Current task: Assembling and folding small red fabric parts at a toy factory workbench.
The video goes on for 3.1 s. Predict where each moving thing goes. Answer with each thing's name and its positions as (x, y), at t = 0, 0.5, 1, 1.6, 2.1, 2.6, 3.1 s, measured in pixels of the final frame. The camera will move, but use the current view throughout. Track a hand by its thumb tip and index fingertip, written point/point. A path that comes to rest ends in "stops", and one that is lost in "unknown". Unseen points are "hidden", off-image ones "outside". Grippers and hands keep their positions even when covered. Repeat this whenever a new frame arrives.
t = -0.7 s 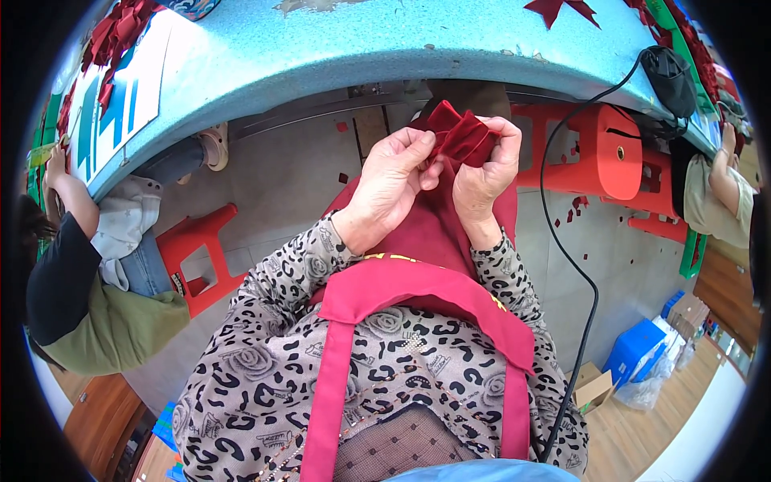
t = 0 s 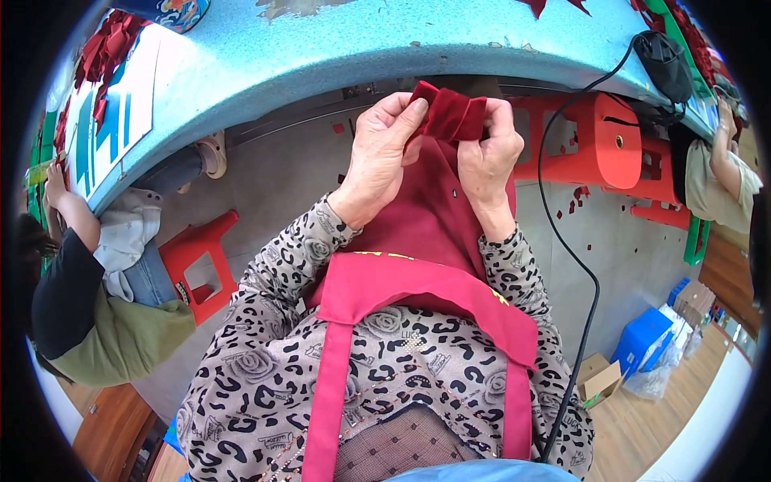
dark red velvet ribbon bow: (449, 114) (474, 102) (473, 108) (470, 121) (469, 117) (446, 119) (445, 123)
left hand: (424, 103)/(433, 106) (439, 96)/(449, 106) (441, 102)/(451, 111) (434, 96)/(445, 96) (433, 102)/(443, 101) (407, 102)/(417, 98) (419, 96)/(429, 103)
right hand: (457, 114)/(473, 102) (518, 109)/(520, 95) (493, 122)/(514, 87) (481, 116)/(497, 113) (491, 110)/(495, 111) (470, 115)/(466, 119) (464, 115)/(462, 119)

